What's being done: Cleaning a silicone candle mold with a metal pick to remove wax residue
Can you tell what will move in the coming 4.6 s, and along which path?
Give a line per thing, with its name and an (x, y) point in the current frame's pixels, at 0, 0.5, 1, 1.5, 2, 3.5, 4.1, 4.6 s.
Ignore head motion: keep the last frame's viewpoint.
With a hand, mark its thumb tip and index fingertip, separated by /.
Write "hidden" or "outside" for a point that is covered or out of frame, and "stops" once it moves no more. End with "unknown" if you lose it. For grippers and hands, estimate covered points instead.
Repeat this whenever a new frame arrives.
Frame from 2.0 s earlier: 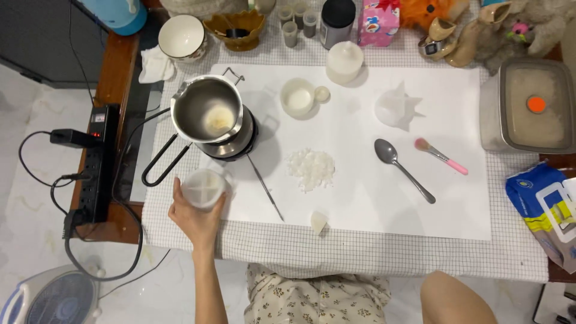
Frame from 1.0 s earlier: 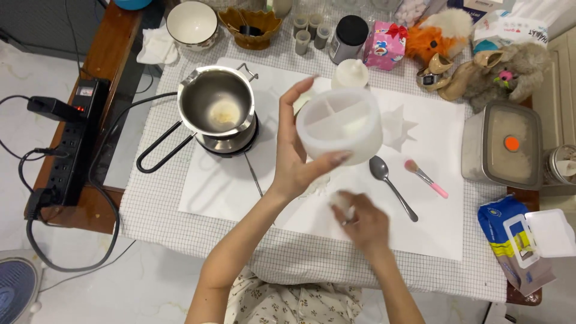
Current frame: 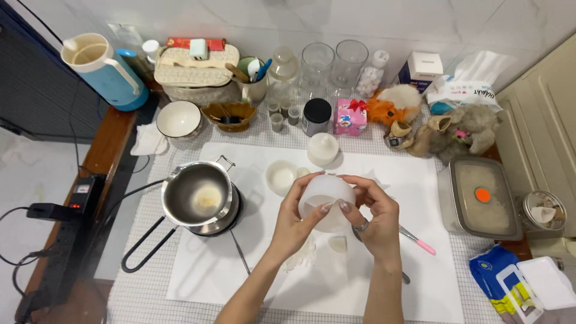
round translucent silicone mold with cross divider: (327, 202) (323, 205) (316, 206) (310, 202) (303, 191) (317, 204) (313, 201) (312, 205)
left hand: (329, 205)/(317, 170) (320, 198)/(316, 178) (324, 205)/(318, 188) (307, 193)/(309, 196) (292, 181)/(300, 186) (312, 211)/(320, 194) (323, 217)/(312, 196) (306, 196)/(308, 194)
right hand: (339, 202)/(344, 178) (329, 217)/(334, 203) (332, 212)/(327, 205) (331, 190)/(321, 201) (366, 186)/(371, 161) (330, 215)/(328, 176) (320, 217)/(339, 189) (300, 220)/(326, 197)

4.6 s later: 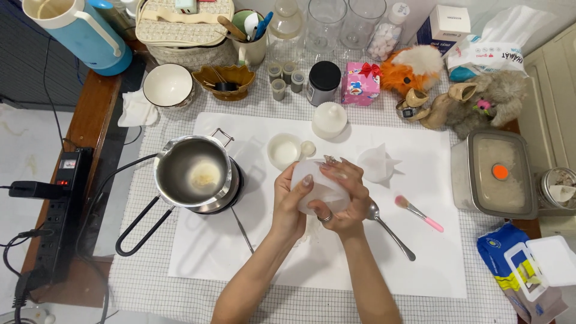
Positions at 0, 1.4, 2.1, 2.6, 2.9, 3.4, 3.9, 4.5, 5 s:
round translucent silicone mold with cross divider: (320, 186) (321, 165) (322, 170) (325, 170) (326, 171) (327, 175) (318, 176) (314, 173) (271, 153)
left hand: (313, 176)/(314, 173) (314, 163)/(314, 143) (315, 177)/(310, 153) (318, 175)/(315, 153) (319, 171)/(317, 151) (321, 174)/(318, 154) (297, 156)/(313, 157) (302, 155)/(310, 149) (274, 153)/(298, 143)
right hand: (306, 203)/(336, 178) (321, 170)/(330, 139) (323, 176)/(333, 146) (326, 171)/(337, 151) (329, 168)/(336, 150) (329, 171)/(340, 154) (342, 158)/(317, 148) (333, 153)/(320, 140) (341, 166)/(343, 143)

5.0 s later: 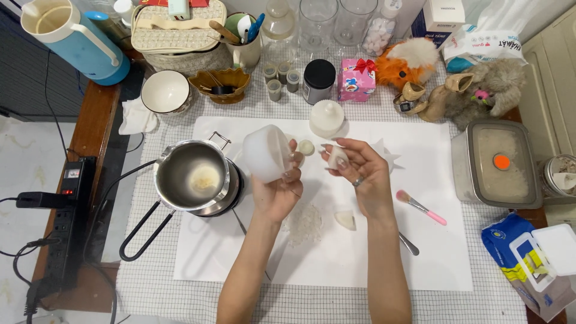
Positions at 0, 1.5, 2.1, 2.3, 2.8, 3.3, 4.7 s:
round translucent silicone mold with cross divider: (267, 154) (280, 192) (305, 213) (315, 221) (309, 213) (321, 230) (310, 181)
long thin metal pick: (243, 229) (243, 229) (243, 229) (243, 229) (245, 244) hidden (396, 200)
small white wax wedge: (337, 158) (336, 176) stops
left hand: (270, 153)/(293, 143) (304, 184)/(308, 187) (301, 202)/(335, 210) (327, 211)/(346, 225) (319, 213)/(341, 218) (324, 203)/(352, 217) (280, 163)/(321, 155)
right hand: (336, 164)/(337, 140) (338, 180)/(336, 173) (228, 243)/(245, 222) (235, 237)/(245, 232) (240, 239)/(243, 235) (353, 161)/(347, 143) (375, 205)/(397, 166)

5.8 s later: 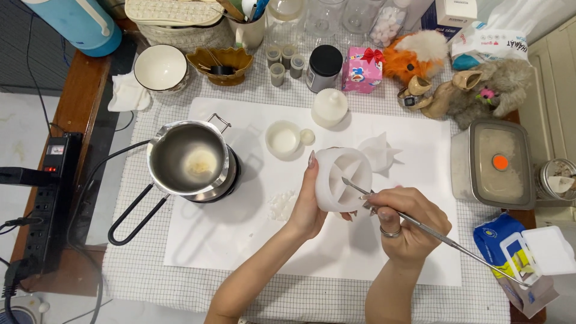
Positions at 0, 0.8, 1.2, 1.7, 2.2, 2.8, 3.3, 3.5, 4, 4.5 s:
round translucent silicone mold with cross divider: (343, 180) (350, 194) (350, 199) (346, 193) (342, 194) (342, 194) (346, 210) (336, 192) (303, 186) (314, 188)
long thin metal pick: (434, 233) (430, 244) (440, 237) (433, 223) (408, 194) (420, 179) (446, 209) (455, 231) (463, 225) (471, 202)
left hand: (308, 152)/(356, 166) (331, 162)/(364, 162) (350, 167)/(360, 166) (330, 159)/(359, 173) (323, 159)/(356, 175) (326, 158)/(360, 166) (334, 188)/(373, 180) (321, 182)/(342, 160) (263, 171)/(334, 152) (292, 151)/(345, 179)
right hand: (382, 209)/(373, 200) (381, 214)/(376, 206) (383, 209)/(376, 208) (376, 199)/(370, 203) (374, 183)/(364, 185) (390, 180)/(371, 193) (430, 215)/(400, 224) (423, 225)/(402, 226) (418, 213)/(398, 217) (434, 188)/(413, 194)

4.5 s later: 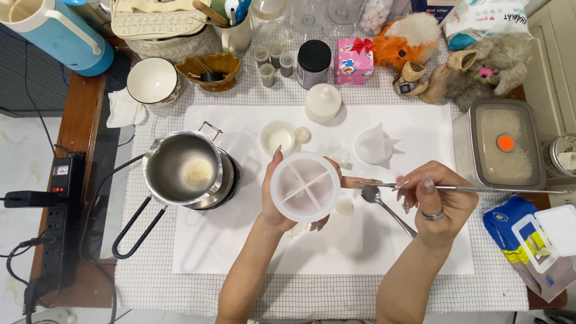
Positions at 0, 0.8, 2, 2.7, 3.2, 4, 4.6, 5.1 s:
round translucent silicone mold with cross divider: (305, 186) (304, 184) (287, 177) (263, 190) (303, 225) (286, 201) (292, 216) (296, 216)
long thin metal pick: (464, 188) (397, 254) (362, 245) (413, 246) (445, 196) (440, 186) (419, 177) (442, 187)
left hand: (280, 151)/(335, 175) (289, 179)/(315, 155) (260, 193)/(280, 140) (218, 192)/(278, 146) (284, 218)/(351, 210) (275, 182)/(322, 159) (274, 191)/(348, 172) (277, 196)/(345, 175)
right hand: (425, 177)/(406, 185) (356, 241)/(343, 223) (321, 230)/(310, 221) (393, 242)/(371, 228) (406, 192)/(380, 205) (420, 175)/(397, 186) (395, 170)/(374, 182) (414, 173)/(388, 185)

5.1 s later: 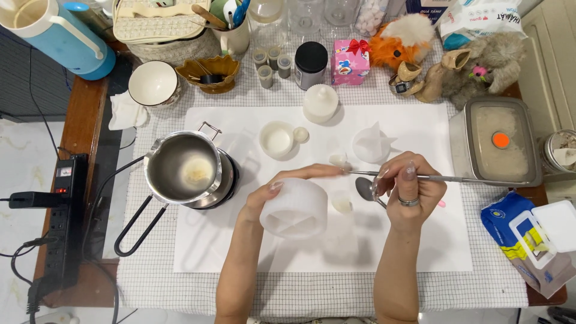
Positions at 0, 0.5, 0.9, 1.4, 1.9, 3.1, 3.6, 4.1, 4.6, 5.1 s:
round translucent silicone mold with cross divider: (294, 208) (305, 200) (285, 178) (279, 184) (278, 184) (263, 185) (266, 185) (268, 182) stops
long thin metal pick: (436, 178) (443, 185) (380, 247) (352, 244) (347, 254) (324, 255) (329, 255) (339, 244) (320, 246) (319, 261)
left hand: (275, 188)/(341, 169) (285, 177)/(340, 158) (243, 170)/(299, 136) (238, 187)/(275, 140) (240, 191)/(273, 143) (225, 186)/(261, 154) (228, 185)/(265, 152) (224, 182)/(271, 148) (235, 173)/(278, 146) (241, 191)/(267, 150)
right hand: (409, 165)/(384, 178) (439, 175)/(408, 172) (337, 239)/(333, 224) (328, 229)/(311, 220) (326, 233)/(311, 223) (294, 234)/(284, 232) (300, 240)/(292, 236) (317, 224)/(307, 223) (303, 231)/(300, 229) (300, 235)/(296, 235)

